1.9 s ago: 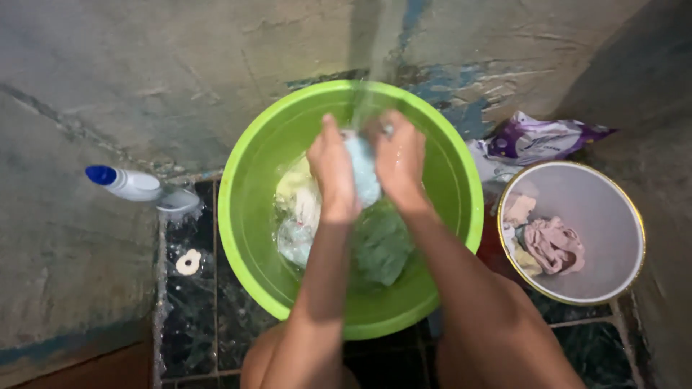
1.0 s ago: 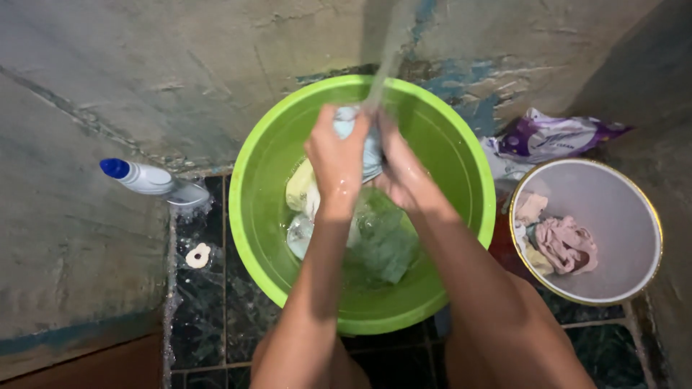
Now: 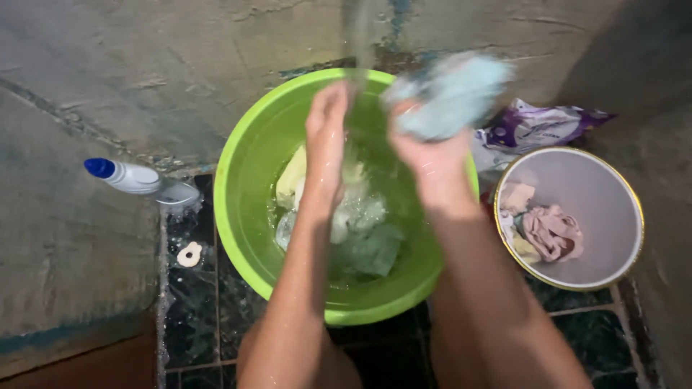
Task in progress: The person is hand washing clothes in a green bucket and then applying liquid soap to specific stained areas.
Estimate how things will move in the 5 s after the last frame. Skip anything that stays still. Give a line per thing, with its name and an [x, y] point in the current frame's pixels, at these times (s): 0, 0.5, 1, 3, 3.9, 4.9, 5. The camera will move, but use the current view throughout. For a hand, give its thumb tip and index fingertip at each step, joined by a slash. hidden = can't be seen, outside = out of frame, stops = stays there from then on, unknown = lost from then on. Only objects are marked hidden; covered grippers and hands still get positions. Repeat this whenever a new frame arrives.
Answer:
light blue cloth: [452, 97] [642, 160] [526, 244] [526, 244] [526, 244] hidden hidden
white cloth: [337, 221] [337, 221] [337, 221] [362, 139] [393, 131] [549, 242] [549, 242]
mint green cloth: [373, 249] [373, 249] [373, 249] [341, 91] [402, 92] [511, 201] [511, 201]
stained yellow underwear: [291, 178] [291, 178] [291, 178] [291, 178] [291, 178] [318, 170] [317, 169]
left hand: [341, 92]/[351, 84] [353, 124]/[364, 121] [359, 180]/[359, 156] [345, 105]/[358, 109] [375, 101]/[364, 87] [306, 168]/[288, 151] [307, 170]/[288, 155]
right hand: [458, 89]/[437, 81] [617, 132]/[611, 64] [349, 173]/[349, 158] [368, 98]/[364, 91] [409, 99]/[392, 102] [342, 193]/[331, 158] [340, 234]/[310, 188]

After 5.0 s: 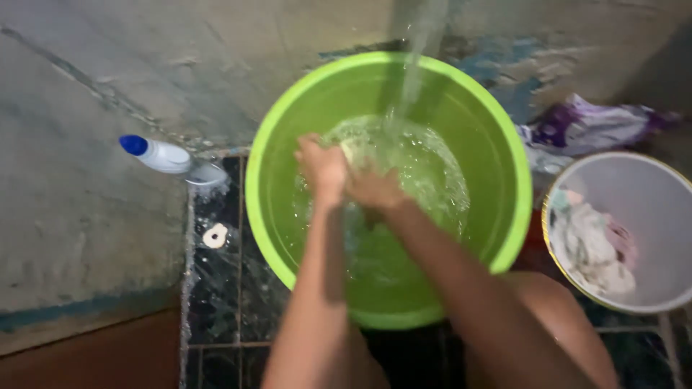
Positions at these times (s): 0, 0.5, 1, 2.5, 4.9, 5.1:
stained yellow underwear: [348, 153] hidden hidden outside [623, 241] [623, 241]
pale blue underwear with grey trim: [355, 225] [358, 167] [391, 124] [632, 187] [583, 255] [583, 255]
green plastic bucket: [388, 190] [388, 190] [388, 190] [388, 190] [368, 212] [351, 220]
left hand: [335, 152]/[315, 135] [336, 136]/[331, 143] [364, 78]/[389, 94] [564, 169]/[567, 166] [495, 91]/[465, 83] [565, 132]/[540, 120]
right hand: [364, 222]/[336, 172] [359, 159]/[360, 151] [395, 104]/[409, 70] [586, 175]/[582, 116] unknown

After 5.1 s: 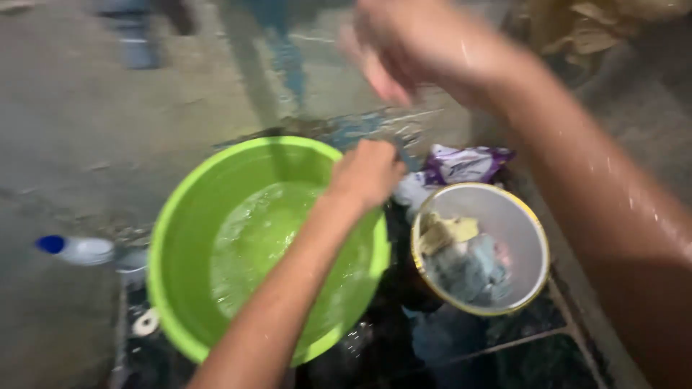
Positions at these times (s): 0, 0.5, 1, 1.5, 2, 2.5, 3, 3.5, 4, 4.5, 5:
stained yellow underwear: [449, 230] [468, 198] [507, 168] [506, 169] [531, 166] [546, 183] [520, 205] [505, 199] [465, 230] stops
white liquid soap bottle: hidden hidden hidden hidden hidden hidden [557, 218] [571, 179] [522, 204] [500, 201] [512, 198]
green plastic bucket: [270, 251] [277, 226] stops
left hand: [403, 166]/[392, 163] [443, 198]/[443, 197] [477, 146]/[477, 149] [478, 147]/[478, 153] [478, 151]/[463, 152] [517, 179]/[505, 164] [504, 219]/[504, 205] [484, 221]/[476, 195] [454, 255]/[435, 225] [449, 225]/[430, 210] [466, 252]/[446, 207]
right hand: [371, 30]/[381, 77] [463, 216]/[447, 184] [519, 159]/[513, 148] [530, 166]/[523, 166] [557, 163]/[560, 164] [572, 197]/[566, 187] [537, 236]/[540, 224] [558, 201]/[575, 158] [525, 227]/[519, 185] [508, 226]/[499, 183] [529, 215]/[505, 181]

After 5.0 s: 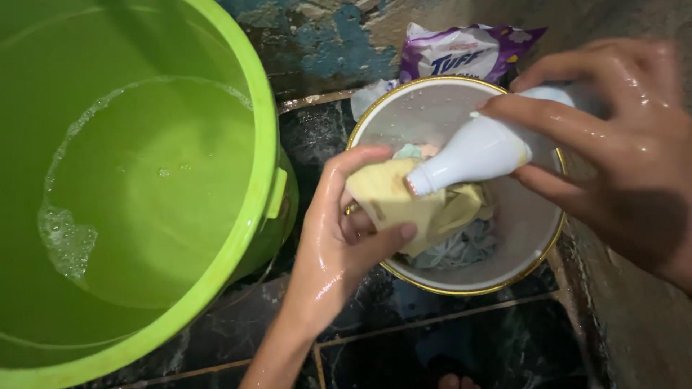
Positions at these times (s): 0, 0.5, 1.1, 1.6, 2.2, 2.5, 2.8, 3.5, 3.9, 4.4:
stained yellow underwear: [411, 203] [412, 204] [410, 204] [418, 205] [421, 206] [420, 206] [419, 208] [388, 93] outside [219, 64]
white liquid soap bottle: [503, 140] [514, 129] [512, 135] [503, 146] [497, 144] [495, 144] [488, 146] [514, 33] [480, 38] [364, 73]
left hand: [413, 234]/[387, 154] [423, 246]/[385, 143] [421, 243]/[380, 141] [414, 254]/[384, 135] [410, 254]/[381, 132] [408, 253]/[380, 131] [408, 253]/[377, 131] [378, 148]/outside outside [242, 81]/[127, 11]
right hand: [526, 170]/[496, 107] [531, 161]/[501, 94] [519, 167]/[501, 105] [519, 172]/[480, 119] [506, 167]/[475, 123] [494, 166]/[469, 120] [499, 168]/[466, 116] [487, 91]/outside [456, 89]/[485, 20] [351, 108]/[368, 50]

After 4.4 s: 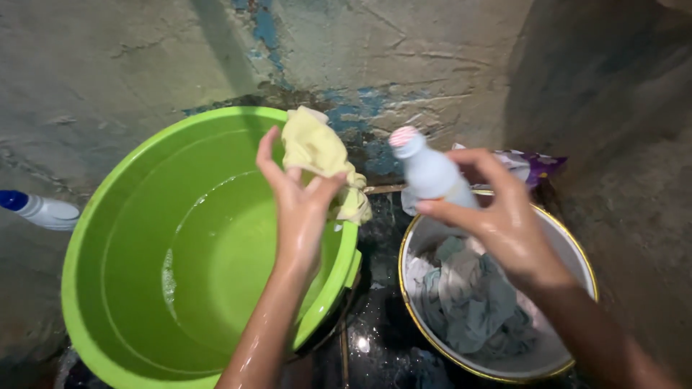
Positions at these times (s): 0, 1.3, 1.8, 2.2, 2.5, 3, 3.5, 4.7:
stained yellow underwear: [322, 160] [317, 173] [316, 171] [319, 170] [331, 164] stops
pale blue underwear with grey trim: [481, 313] [481, 313] [481, 313] [481, 313] [481, 313] [515, 304] [495, 264] [510, 252]
white liquid soap bottle: [435, 182] [347, 131] [352, 149] [358, 147] [420, 125] [615, 150] [604, 263] hidden
left hand: [341, 177]/[273, 128] [298, 243]/[281, 157] [298, 238]/[276, 155] [307, 239]/[279, 157] [330, 241]/[321, 170] [505, 302]/[486, 280] [486, 214]/[479, 222] [452, 212]/[449, 197]
right hand: [423, 208]/[439, 164] [372, 148]/[345, 112] [377, 160]/[350, 129] [382, 169]/[362, 129] [414, 162]/[427, 112] [582, 178]/[616, 141] [583, 273]/[616, 257] [579, 312]/[581, 280]

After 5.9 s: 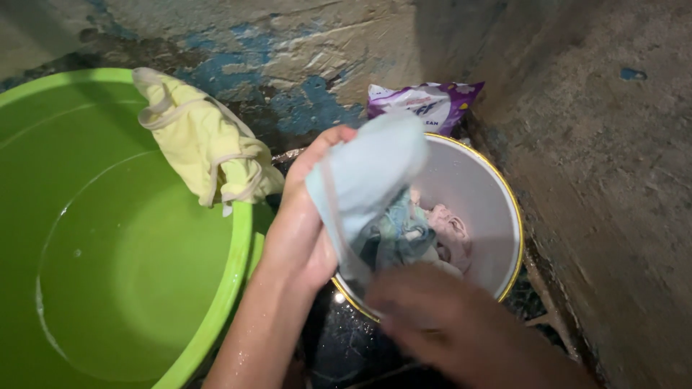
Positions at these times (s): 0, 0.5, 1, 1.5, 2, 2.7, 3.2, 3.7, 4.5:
white cloth: [417, 284] [417, 284] [417, 284] [417, 284] [424, 256] [442, 177] [495, 182] [419, 204] [420, 196]
pale blue underwear with grey trim: [365, 184] [417, 167] [293, 194] [144, 293] stops
left hand: [347, 151]/[351, 135] [428, 187]/[396, 131] [210, 177]/[257, 142] [72, 279]/[23, 233] [388, 244]/[385, 212] [406, 188]/[405, 184] [406, 226]/[398, 229] [413, 219]/[393, 155] [378, 185]/[387, 166]
right hand: [387, 338]/[370, 307] [440, 178]/[455, 124] [349, 239]/[328, 164] [295, 250]/[277, 213] [415, 222]/[404, 187] [471, 126]/[475, 100] [571, 74]/[518, 87] [434, 180]/[407, 104] [482, 165]/[475, 147]

